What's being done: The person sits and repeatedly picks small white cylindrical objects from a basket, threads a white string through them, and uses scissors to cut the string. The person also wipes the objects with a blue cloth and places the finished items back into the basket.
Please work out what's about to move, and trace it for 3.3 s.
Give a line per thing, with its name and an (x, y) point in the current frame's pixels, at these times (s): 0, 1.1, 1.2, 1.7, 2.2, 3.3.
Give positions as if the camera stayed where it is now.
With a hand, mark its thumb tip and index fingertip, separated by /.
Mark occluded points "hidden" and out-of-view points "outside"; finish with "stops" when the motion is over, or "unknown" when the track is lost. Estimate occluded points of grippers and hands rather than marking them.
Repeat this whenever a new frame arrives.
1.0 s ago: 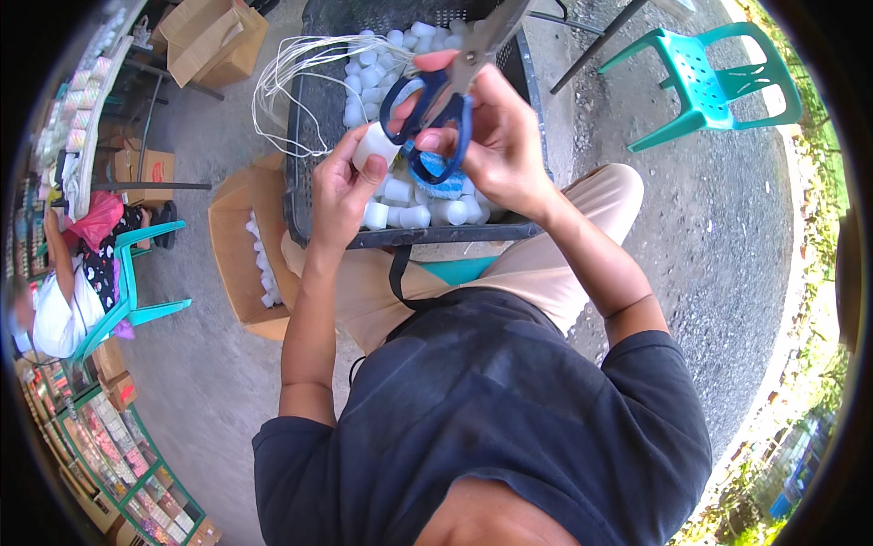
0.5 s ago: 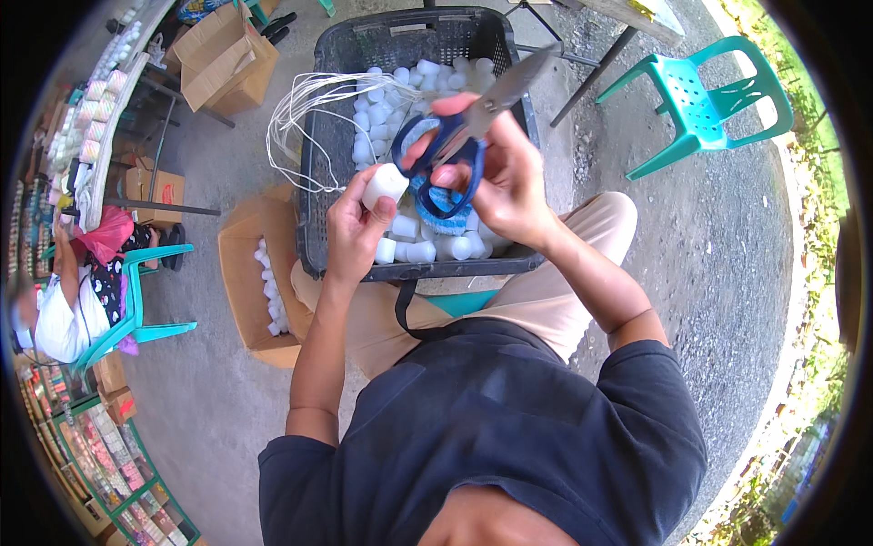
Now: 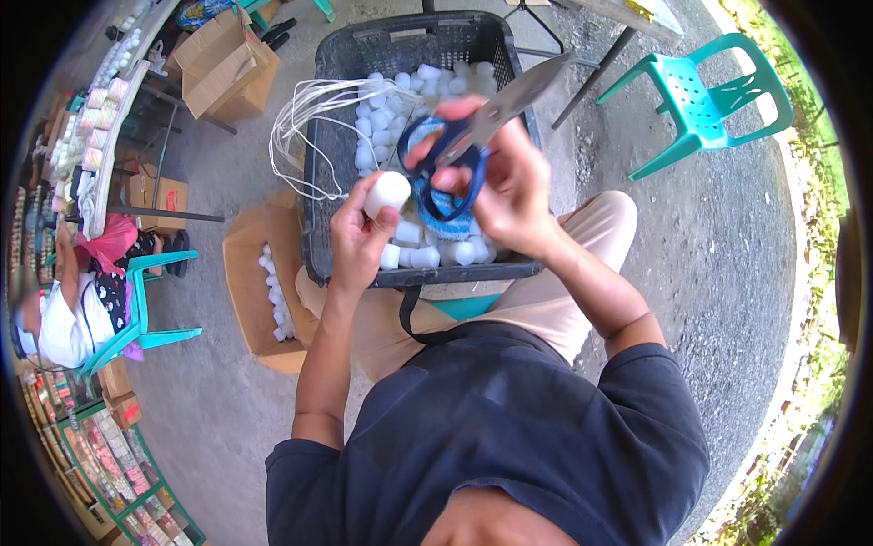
blue-handled scissors: (472, 131) (413, 221) (429, 239) (448, 242) stops
small white cylinder: (387, 195) (252, 214) (236, 239) hidden hidden hidden
bundle of white strings: (322, 112) (322, 112) (322, 112) (322, 112) (320, 126) (327, 130)
left hand: (396, 198)/(388, 169) (251, 220)/(251, 201) (242, 241)/(239, 237) (258, 211)/(252, 207) (296, 129)/(304, 136) (292, 152)/(290, 139)
right hand: (437, 172)/(446, 104) (414, 238)/(424, 216) (438, 246)/(439, 224) (357, 126)/(363, 124) (351, 138)/(356, 132) (347, 131)/(344, 125)

